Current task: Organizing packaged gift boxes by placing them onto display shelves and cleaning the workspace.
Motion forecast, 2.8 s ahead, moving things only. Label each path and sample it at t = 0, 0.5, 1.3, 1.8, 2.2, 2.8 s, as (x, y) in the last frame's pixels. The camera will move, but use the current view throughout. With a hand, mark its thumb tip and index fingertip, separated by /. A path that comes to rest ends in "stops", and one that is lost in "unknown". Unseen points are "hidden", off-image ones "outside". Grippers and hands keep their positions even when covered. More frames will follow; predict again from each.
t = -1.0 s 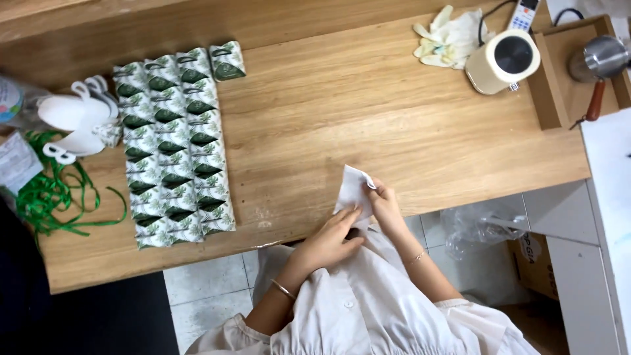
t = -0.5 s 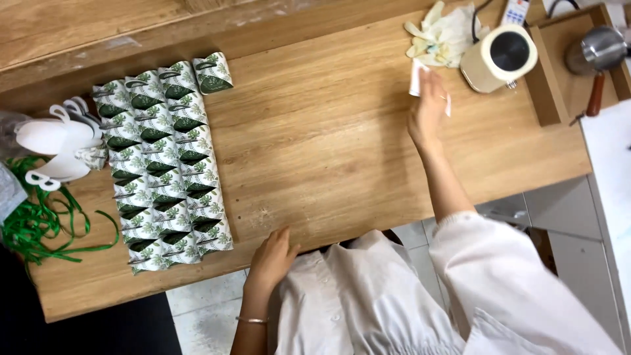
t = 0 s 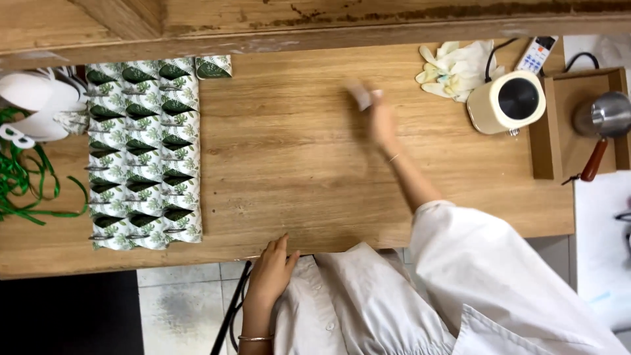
white paper tissue: (363, 97) (326, 65) (252, 220) (270, 219) (328, 145) (459, 149)
left hand: (297, 253)/(285, 236) (304, 275)/(287, 263) (289, 273)/(273, 264) (285, 272)/(269, 261) (280, 264)/(265, 251) (293, 251)/(283, 234)
right hand: (369, 102)/(364, 86) (314, 82)/(306, 56) (264, 227)/(237, 235) (286, 216)/(255, 226) (328, 167)/(320, 147) (442, 164)/(451, 139)

